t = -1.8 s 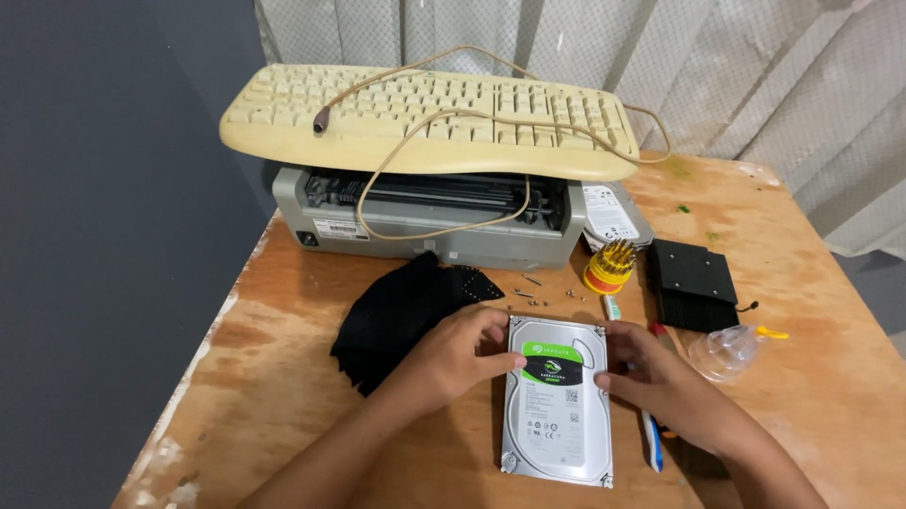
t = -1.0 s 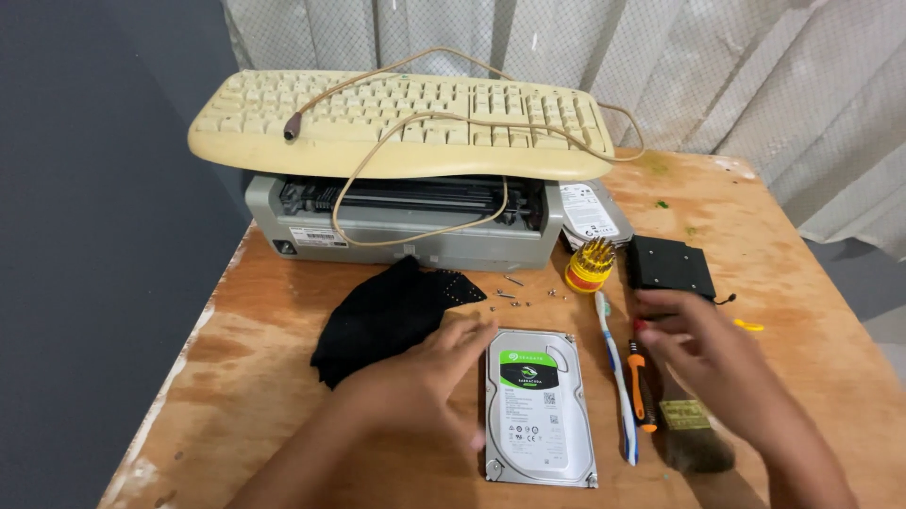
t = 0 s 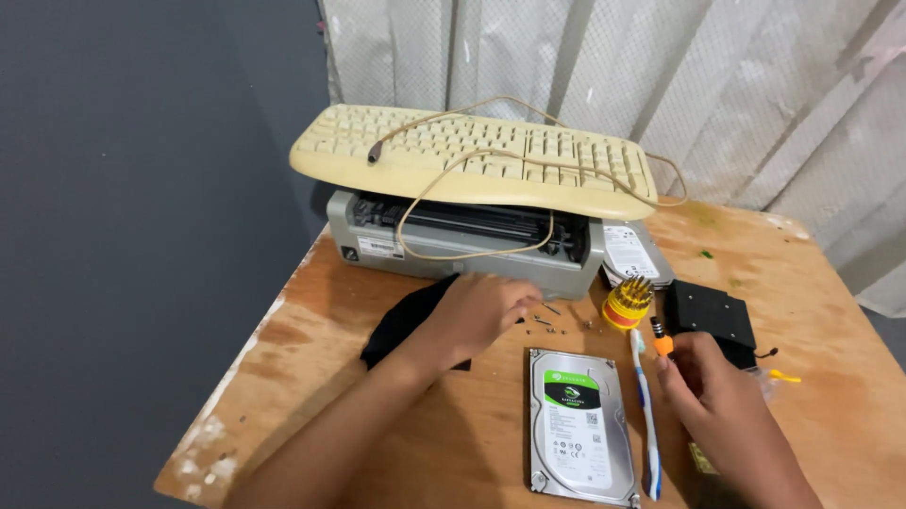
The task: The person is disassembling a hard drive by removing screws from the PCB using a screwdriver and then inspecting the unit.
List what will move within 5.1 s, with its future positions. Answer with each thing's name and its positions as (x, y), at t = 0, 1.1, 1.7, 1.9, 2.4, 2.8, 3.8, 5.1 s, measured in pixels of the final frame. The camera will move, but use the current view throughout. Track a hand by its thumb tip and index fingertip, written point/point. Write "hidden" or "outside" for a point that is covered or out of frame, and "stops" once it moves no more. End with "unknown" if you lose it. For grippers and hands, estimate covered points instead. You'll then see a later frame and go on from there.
orange and black screwdriver: (668, 353) (662, 359) (644, 356) (646, 358) (639, 369) (642, 363) (642, 360) (663, 328)
small metal screwdriver bit: (551, 308) hidden (583, 336) (585, 337) (587, 339) (588, 341) (585, 331) (615, 357)
left hand: (530, 311)/(540, 300) (579, 296)/(581, 303) (577, 333)/(578, 336) (576, 334)/(577, 336) (584, 344)/(581, 341) (581, 340)/(590, 339) (584, 337)/(586, 331) (574, 414)/(583, 369)
right hand: (662, 364)/(664, 359) (653, 367)/(654, 353) (640, 369)/(640, 344) (639, 370)/(641, 347) (631, 377)/(638, 357) (636, 373)/(638, 352) (644, 378)/(654, 345) (656, 346)/(695, 316)

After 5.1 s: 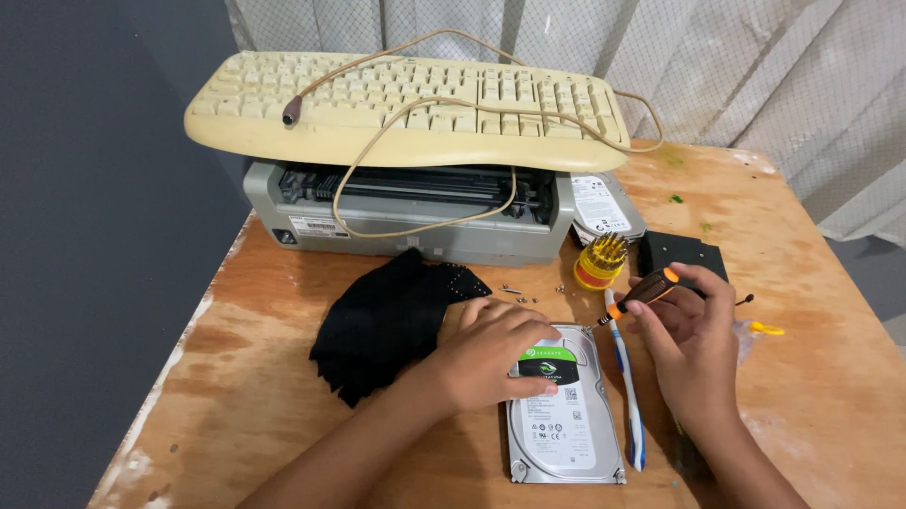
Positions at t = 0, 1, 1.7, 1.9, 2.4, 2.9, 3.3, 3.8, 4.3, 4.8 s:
orange and black screwdriver: (643, 293) (625, 290) (616, 284) (626, 287) (628, 285) (630, 282) (636, 296) (700, 274) (700, 279) (682, 288)
small metal screwdriver bit: (592, 327) (587, 329) (588, 327) (588, 329) (589, 326) (584, 323) (561, 318) hidden hidden hidden
small metal screwdriver bit: (511, 291) (511, 291) (511, 291) (511, 291) (511, 291) (511, 291) hidden hidden hidden (589, 306)
left hand: (551, 392)/(558, 341) (554, 388)/(556, 335) (557, 389)/(558, 336) (555, 388)/(556, 337) (554, 392)/(559, 343) (555, 370)/(557, 330) (557, 321)/(557, 319) (512, 283)/(522, 278) (476, 296)/(499, 298) (579, 309)/(573, 311)
right hand: (635, 310)/(676, 275) (616, 299)/(656, 256) (611, 296)/(632, 244) (618, 301)/(651, 251) (625, 303)/(652, 259) (631, 299)/(654, 258) (636, 311)/(681, 278) (702, 283)/(769, 267) (699, 290)/(763, 272) (682, 300)/(741, 279)

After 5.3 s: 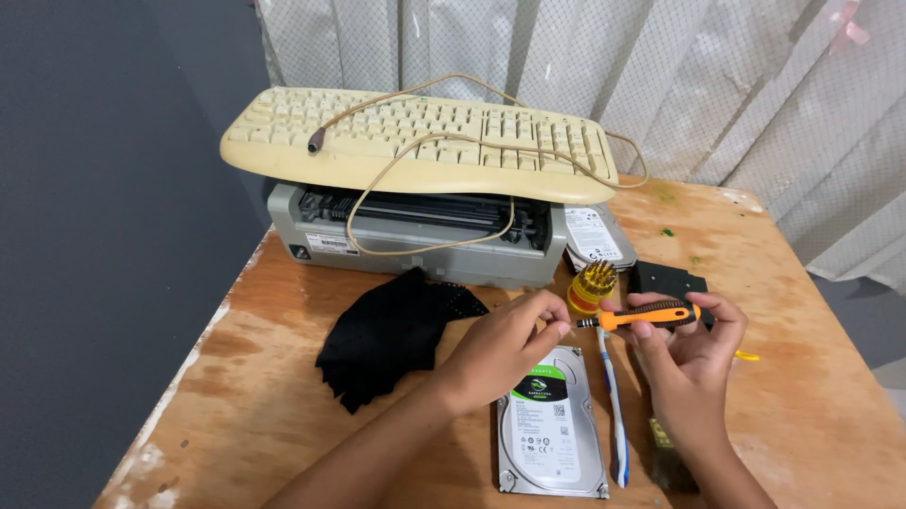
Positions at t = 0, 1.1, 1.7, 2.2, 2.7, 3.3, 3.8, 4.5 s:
orange and black screwdriver: (641, 315) (617, 323) (635, 314) (632, 315) (613, 317) stops
small metal screwdriver bit: (572, 327) hidden (580, 344) (579, 345) (575, 348) (575, 346) (575, 346) hidden
left hand: (564, 327)/(562, 326) (552, 328)/(545, 325) (553, 367)/(546, 339) (551, 367)/(548, 341) (556, 367)/(547, 343) (558, 369)/(543, 347) (555, 374)/(544, 349) (580, 342)/(584, 301)
right hand: (644, 328)/(689, 305) (622, 327)/(649, 311) (629, 319)/(677, 302) (624, 321)/(671, 304) (602, 329)/(644, 288) (591, 329)/(629, 287) (598, 327)/(617, 285) (592, 323)/(631, 282)

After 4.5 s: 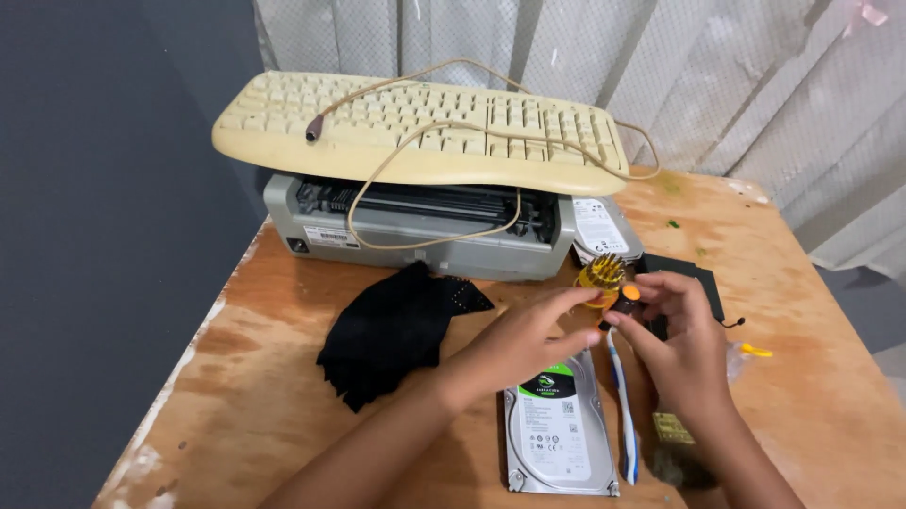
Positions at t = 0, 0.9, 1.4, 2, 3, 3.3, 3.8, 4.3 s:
left hand: (595, 338)/(598, 294) (620, 327)/(614, 285) (614, 315)/(621, 282) (631, 329)/(632, 287) (623, 333)/(621, 301) (621, 341)/(621, 303) (610, 324)/(621, 311) (616, 343)/(615, 311)
right hand: (604, 317)/(645, 275) (620, 305)/(629, 277) (630, 305)/(649, 285) (619, 306)/(644, 281) (616, 313)/(643, 280) (617, 314)/(640, 283) (624, 317)/(642, 263) (610, 315)/(640, 277)

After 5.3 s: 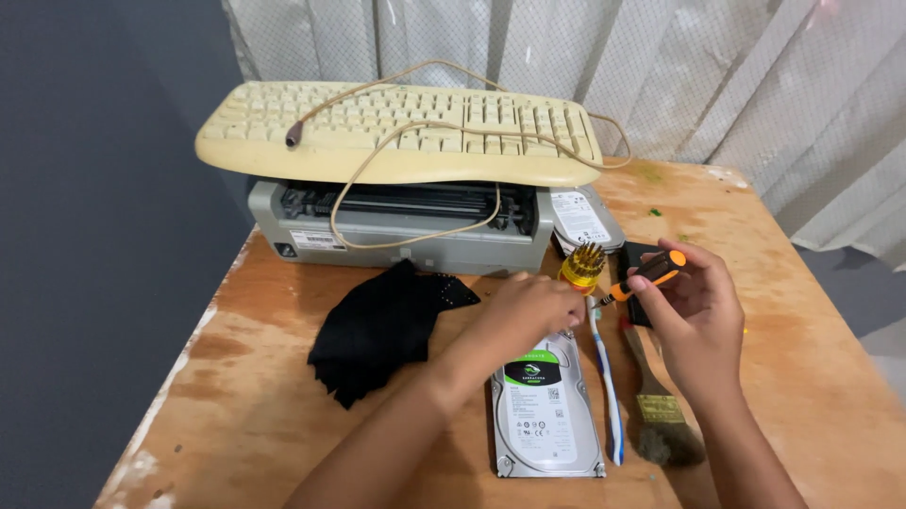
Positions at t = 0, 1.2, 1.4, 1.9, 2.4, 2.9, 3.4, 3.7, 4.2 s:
orange and black screwdriver: (646, 276) (539, 293) (515, 288) (512, 288) (513, 295) (510, 290) (511, 299) (504, 303) (500, 306)
small metal screwdriver bit: (593, 307) (500, 336) (491, 331) (489, 328) (487, 331) (489, 337) hidden hidden hidden
left hand: (578, 321)/(576, 320) (487, 352)/(482, 327) (495, 361)/(484, 339) (491, 361)/(484, 347) (504, 374)/(484, 348) (507, 379)/(486, 353) (534, 384)/(505, 306) (534, 386)/(504, 321) (533, 386)/(498, 328)
right hand: (637, 282)/(671, 244) (530, 306)/(567, 261) (509, 301)/(533, 261) (505, 304)/(527, 264) (500, 301)/(531, 269) (502, 295)/(524, 266) (508, 312)/(528, 279) (508, 311)/(519, 279) (490, 321)/(511, 283)

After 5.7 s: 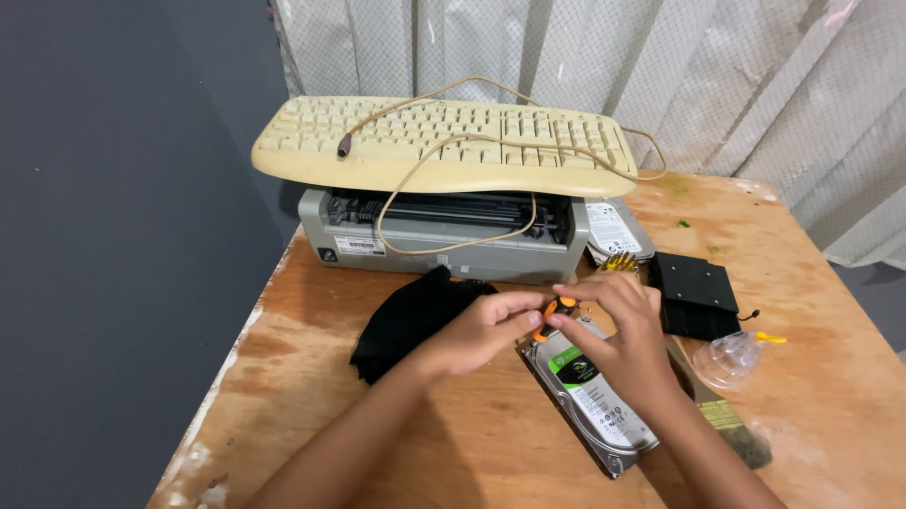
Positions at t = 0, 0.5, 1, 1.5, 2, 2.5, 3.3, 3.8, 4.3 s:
orange and black screwdriver: (553, 315) (556, 313) (567, 312) (550, 308) (539, 311) (559, 310) (559, 311) (563, 313) (620, 288)
left hand: (543, 316)/(550, 300) (571, 331)/(560, 292) (562, 342)/(555, 314) (552, 325)/(549, 303) (523, 323)/(514, 331) (546, 331)/(555, 300) (544, 334)/(546, 304) (553, 342)/(554, 309) (533, 353)/(520, 347)
right hand: (551, 322)/(556, 290) (553, 322)/(551, 289) (546, 323)/(563, 287) (554, 319)/(559, 281) (548, 330)/(543, 287) (560, 321)/(563, 278) (558, 323)/(559, 278) (544, 326)/(558, 280) (606, 295)/(635, 254)

